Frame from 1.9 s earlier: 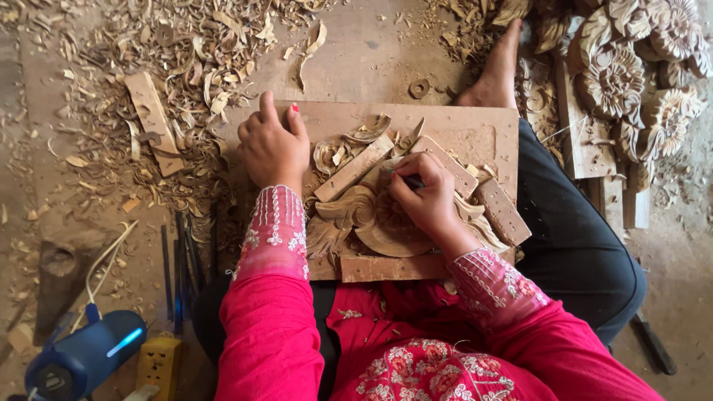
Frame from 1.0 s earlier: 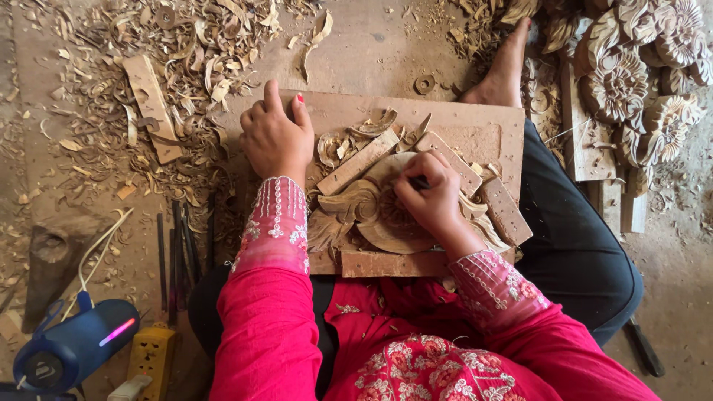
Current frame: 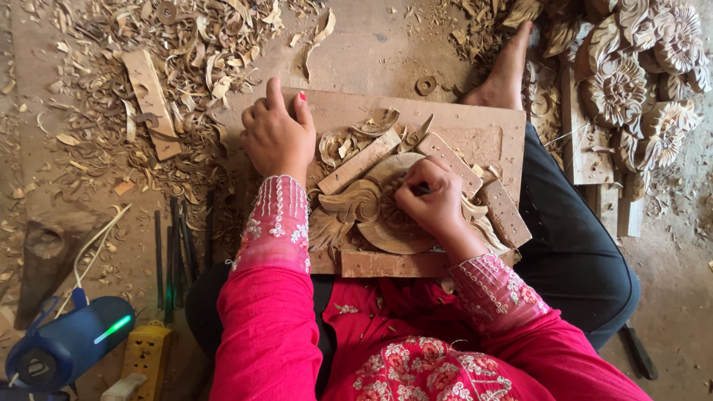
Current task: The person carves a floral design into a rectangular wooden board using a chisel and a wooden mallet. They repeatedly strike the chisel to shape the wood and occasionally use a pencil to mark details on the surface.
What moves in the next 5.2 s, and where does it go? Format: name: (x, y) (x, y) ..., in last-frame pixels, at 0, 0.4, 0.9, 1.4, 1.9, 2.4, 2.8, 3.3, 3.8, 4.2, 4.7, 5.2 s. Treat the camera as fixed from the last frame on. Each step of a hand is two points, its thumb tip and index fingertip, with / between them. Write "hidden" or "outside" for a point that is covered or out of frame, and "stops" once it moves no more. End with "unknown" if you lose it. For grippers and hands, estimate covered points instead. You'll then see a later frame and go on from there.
small teal pencil: (420, 189) (426, 185) (404, 183) (412, 186) (405, 184) (412, 190) (414, 189) (418, 185) (396, 294) (144, 269) (178, 257) (178, 257)
right hand: (403, 183)/(413, 183) (406, 178)/(416, 180) (387, 177)/(398, 177) (390, 179)/(402, 180) (389, 180)/(399, 181) (394, 185)/(404, 186) (394, 183)/(404, 184) (401, 182)/(409, 185) (380, 297)/(385, 291) (404, 249)/(419, 225) stops

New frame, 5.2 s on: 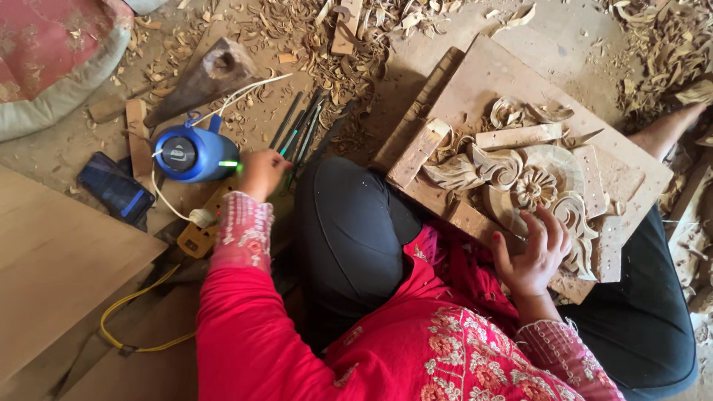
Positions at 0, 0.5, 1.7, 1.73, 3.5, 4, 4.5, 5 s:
long thin metal chisel: hidden hidden (438, 138) (437, 136) (556, 102) (551, 102) (556, 109) (568, 109)
wooden block mallet: hidden hidden (698, 345) (705, 343) hidden hidden (664, 24) outside
left hand: (290, 161)/(282, 160) (286, 167)/(285, 170) (457, 158)/(448, 149) (459, 156)/(450, 147) (564, 123)/(555, 117) (556, 126)/(548, 119) (558, 133)/(547, 126) (559, 138)/(551, 128)
right hand: (497, 232)/(522, 214) (515, 248)/(544, 231) (696, 253)/(712, 254) (686, 290)/outside unknown

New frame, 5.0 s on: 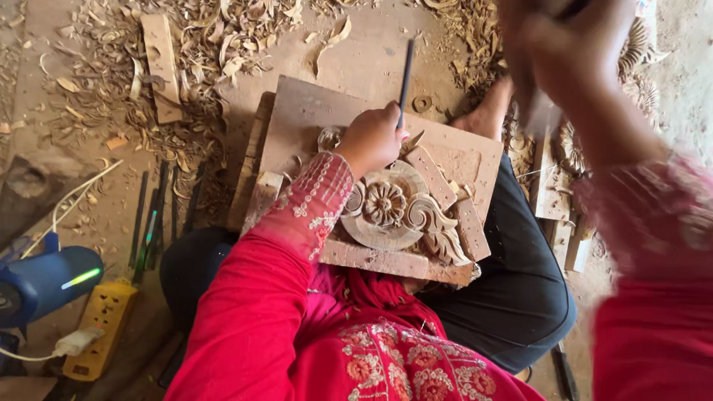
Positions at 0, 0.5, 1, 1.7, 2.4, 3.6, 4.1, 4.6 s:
long thin metal chisel: (402, 102) (419, 113) (428, 128) (440, 139) (384, 136) (335, 108) (350, 103) (367, 102)
wooden block mallet: (535, 67) (599, 24) (517, 63) (578, 90) (549, 151) (425, 23) hidden hidden
left hand: (404, 132)/(395, 124) (412, 142)/(407, 131) (409, 146)/(412, 133) (408, 150)/(425, 135) (380, 150)/(385, 143) (358, 129)/(350, 130) (369, 125)/(359, 124) (380, 127)/(368, 123)
right hand: (511, 7)/(534, 5) (536, 61)/(600, 2) (537, 105)/(592, 45) (543, 146)/(637, 110) (512, 199)/(588, 153) (421, 60)/outside unknown

